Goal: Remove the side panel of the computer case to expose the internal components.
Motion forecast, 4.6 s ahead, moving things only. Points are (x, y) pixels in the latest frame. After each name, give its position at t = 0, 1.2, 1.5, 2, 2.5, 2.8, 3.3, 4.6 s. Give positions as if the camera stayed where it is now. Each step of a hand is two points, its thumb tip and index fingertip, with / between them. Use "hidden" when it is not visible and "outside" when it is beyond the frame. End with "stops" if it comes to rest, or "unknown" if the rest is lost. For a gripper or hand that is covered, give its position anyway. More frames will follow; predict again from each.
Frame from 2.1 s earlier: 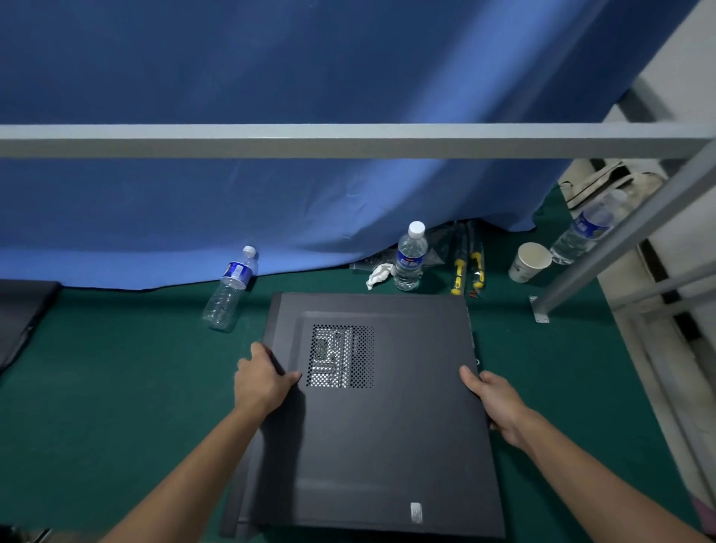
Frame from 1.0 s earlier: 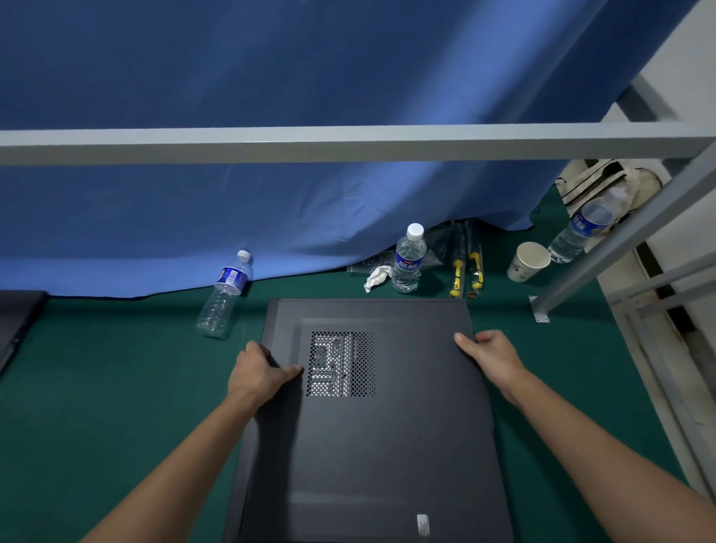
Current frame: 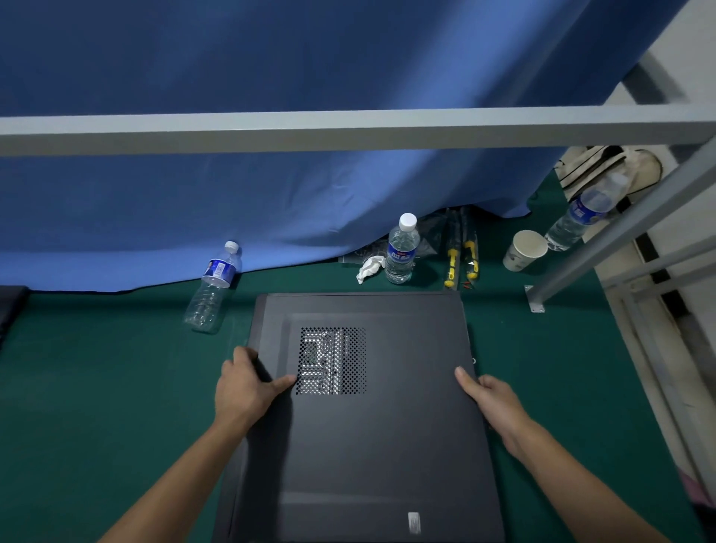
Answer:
dark grey vented side panel: (370, 413) (368, 410) (383, 409) (387, 412) (405, 415) (409, 412) (423, 399) outside
left hand: (295, 378)/(254, 360) (292, 380)/(243, 374) (300, 379)/(257, 373) (306, 386)/(265, 374) (313, 397)/(293, 379) (325, 395)/(310, 383) (324, 348)/(327, 360) outside/(632, 431)
right hand: (454, 368)/(459, 388) (458, 363)/(486, 398) (471, 366)/(477, 401) (474, 366)/(485, 392) (495, 376)/(501, 395) (490, 382)/(497, 375) (516, 364)/(519, 356) outside

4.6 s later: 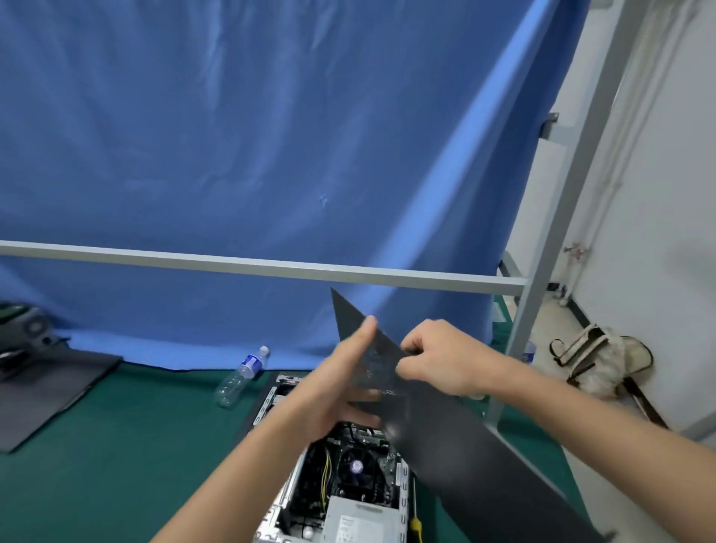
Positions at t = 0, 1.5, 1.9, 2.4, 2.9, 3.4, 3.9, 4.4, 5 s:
dark grey vented side panel: (453, 448) (461, 465) (471, 487) (507, 520) outside outside outside outside outside
left hand: (376, 324)/(390, 357) (443, 401)/(449, 414) (407, 445)/(408, 440) (392, 492)/(383, 488) (389, 494)/(379, 513) stops
right hand: (405, 370)/(433, 369) (446, 446)/(448, 457) (437, 453)/(438, 463) (450, 479)/(449, 488) (476, 528)/(467, 519) (466, 541)/(456, 530) (448, 521)/(456, 516) (439, 528)/(441, 509) (399, 443)/(410, 429)

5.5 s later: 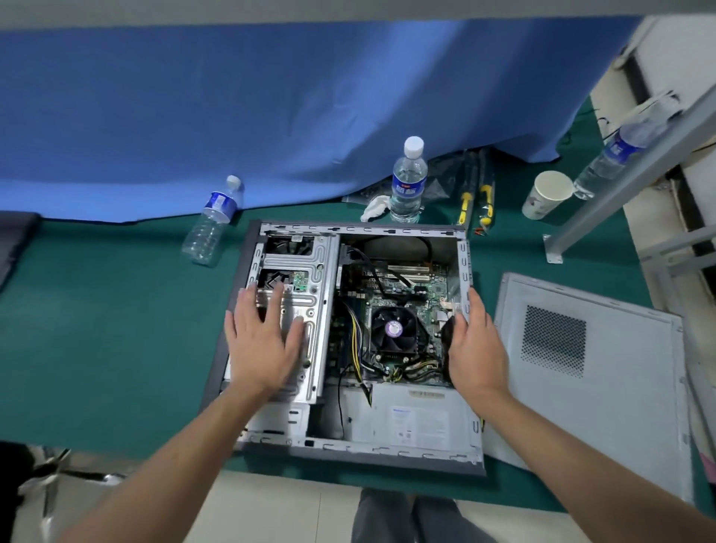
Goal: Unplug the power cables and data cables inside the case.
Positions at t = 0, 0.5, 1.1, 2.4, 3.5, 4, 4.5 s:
left hand: (301, 319)/(285, 289) (296, 324)/(283, 291) (296, 321)/(283, 289) (369, 396)/(378, 387) (377, 373)/(367, 373) (368, 325)/(348, 313) (353, 334)/(353, 350)
right hand: (458, 311)/(472, 287) (457, 311)/(468, 291) (457, 258)/(475, 241) stops

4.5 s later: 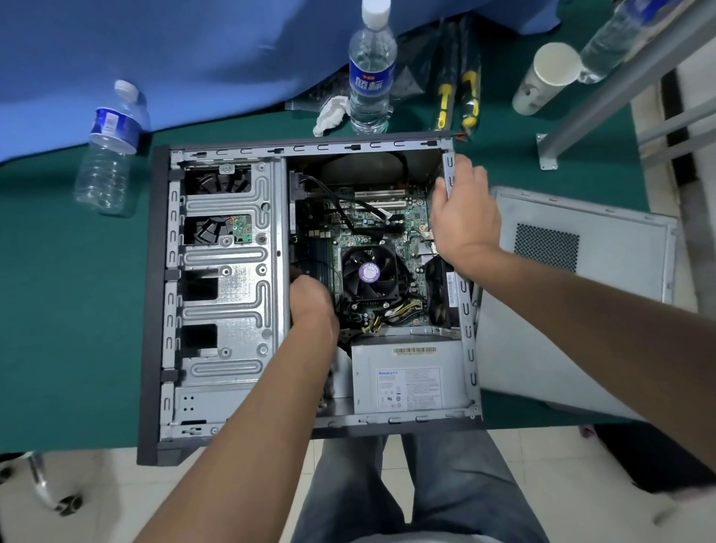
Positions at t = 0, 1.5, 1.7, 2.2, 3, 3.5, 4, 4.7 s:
left hand: (321, 284)/(323, 303) (390, 319)/(379, 313) (398, 321)/(383, 310) (378, 334)/(396, 324) (351, 331)/(365, 346) (358, 315)/(358, 335) (403, 298)/(407, 293) (401, 311)/(410, 283)

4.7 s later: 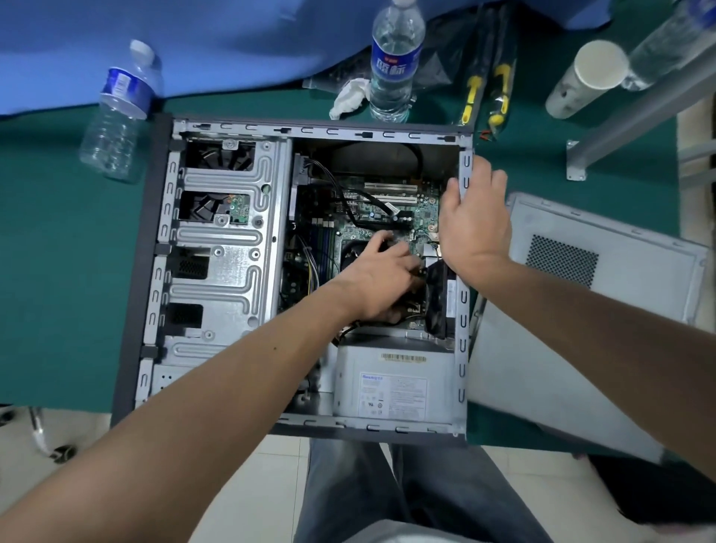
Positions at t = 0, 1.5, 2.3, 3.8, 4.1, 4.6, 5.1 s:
yellow and black power cable with white plug: (407, 310) hidden hidden hidden hidden (357, 300) (385, 307)
left hand: (398, 314)/(410, 285) (392, 303)/(388, 313) (395, 319)/(390, 314) (401, 315)/(400, 308) (412, 310)/(409, 308) (348, 302)/(356, 301) (360, 305)/(372, 289)

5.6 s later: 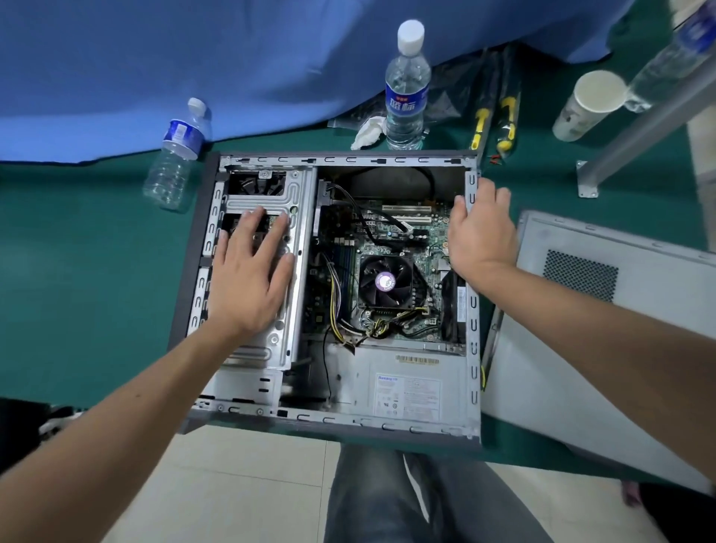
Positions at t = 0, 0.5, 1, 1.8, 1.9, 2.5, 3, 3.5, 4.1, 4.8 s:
multicoloured power cable bundle: (335, 300) (335, 300) (335, 300) (335, 300) (335, 300) (341, 296) stops
left hand: (288, 253)/(283, 217) (286, 251)/(284, 215) (287, 241)/(286, 220) stops
right hand: (464, 194)/(480, 185) (466, 193)/(480, 186) (468, 190)/(483, 180) (339, 271)/(341, 255) (318, 274)/(325, 255) (335, 254)/(327, 249) (338, 253)/(327, 248) (338, 251)/(329, 252) (333, 247)/(323, 238) (327, 250)/(323, 242)

